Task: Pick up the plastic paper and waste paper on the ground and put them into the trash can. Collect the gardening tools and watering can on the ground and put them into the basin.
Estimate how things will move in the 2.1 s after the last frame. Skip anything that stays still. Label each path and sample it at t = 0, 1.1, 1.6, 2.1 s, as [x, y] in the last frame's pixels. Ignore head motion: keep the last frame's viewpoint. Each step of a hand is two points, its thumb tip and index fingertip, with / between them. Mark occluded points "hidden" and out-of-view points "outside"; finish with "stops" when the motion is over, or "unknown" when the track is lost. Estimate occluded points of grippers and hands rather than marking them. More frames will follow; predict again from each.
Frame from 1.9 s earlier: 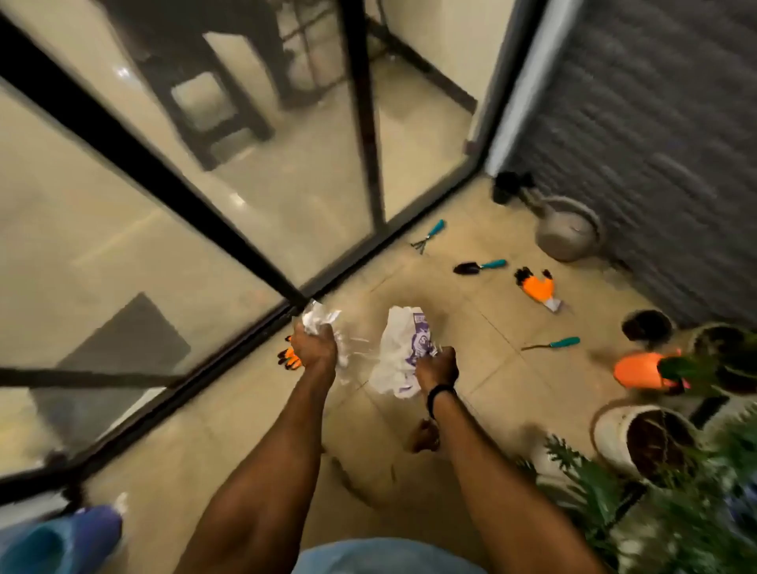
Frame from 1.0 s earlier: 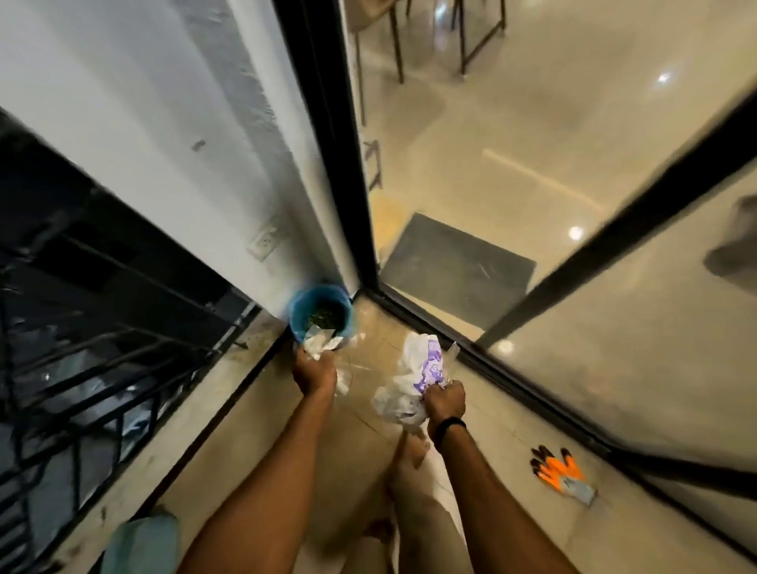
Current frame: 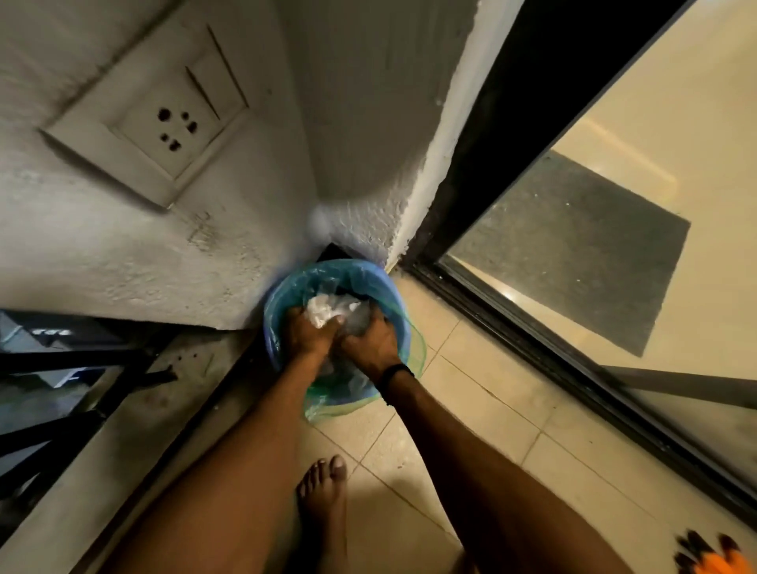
white plastic bag with purple print: [352, 317] [358, 352] [358, 352] hidden
right hand: [336, 327]/[360, 306] outside unknown

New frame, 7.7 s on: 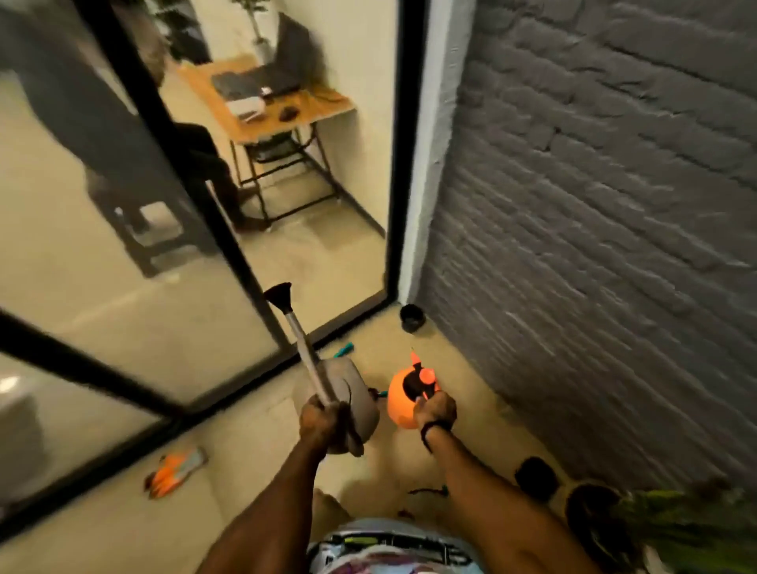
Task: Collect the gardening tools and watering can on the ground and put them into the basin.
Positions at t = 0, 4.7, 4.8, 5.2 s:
grey watering can: [337, 400] outside stops
orange spray bottle: [412, 394] outside outside hidden

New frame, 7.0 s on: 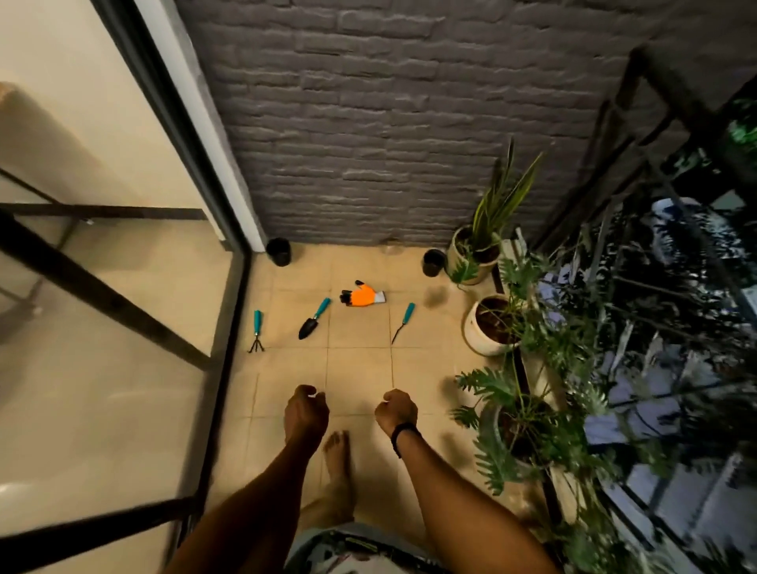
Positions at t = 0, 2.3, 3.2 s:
teal-handled trowel: [313, 318] [299, 325] [277, 365]
thin teal-handled weeder: [405, 321] [349, 310] [266, 328]
left hand: [321, 393]/[312, 391] [298, 321]/[293, 322] [248, 359]/[246, 374]
right hand: [385, 408]/[386, 400] [330, 299]/[332, 294] [256, 315]/[244, 310]

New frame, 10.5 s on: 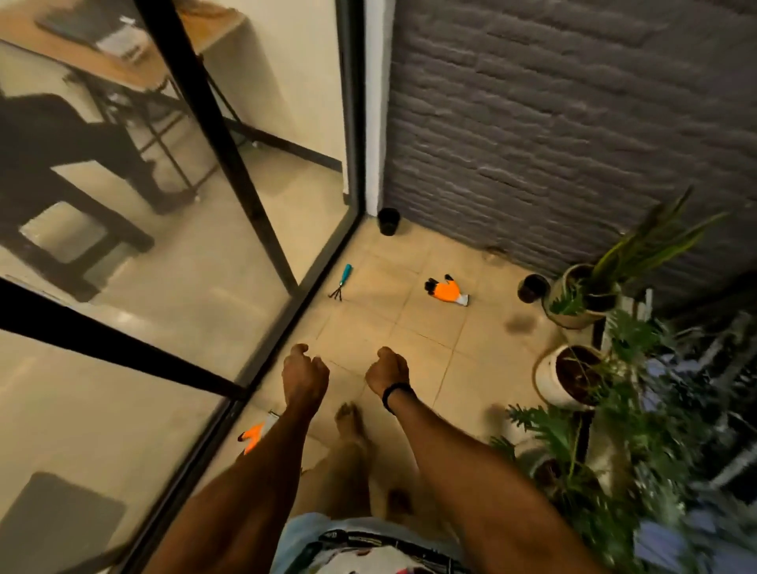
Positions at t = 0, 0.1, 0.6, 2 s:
left hand: [318, 355]/[306, 346] [317, 334]/[306, 327] [328, 259]/[319, 253] [328, 282]/[324, 281]
right hand: [379, 363]/[382, 352] [375, 336]/[379, 325] [374, 251]/[374, 249] [354, 261]/[346, 260]

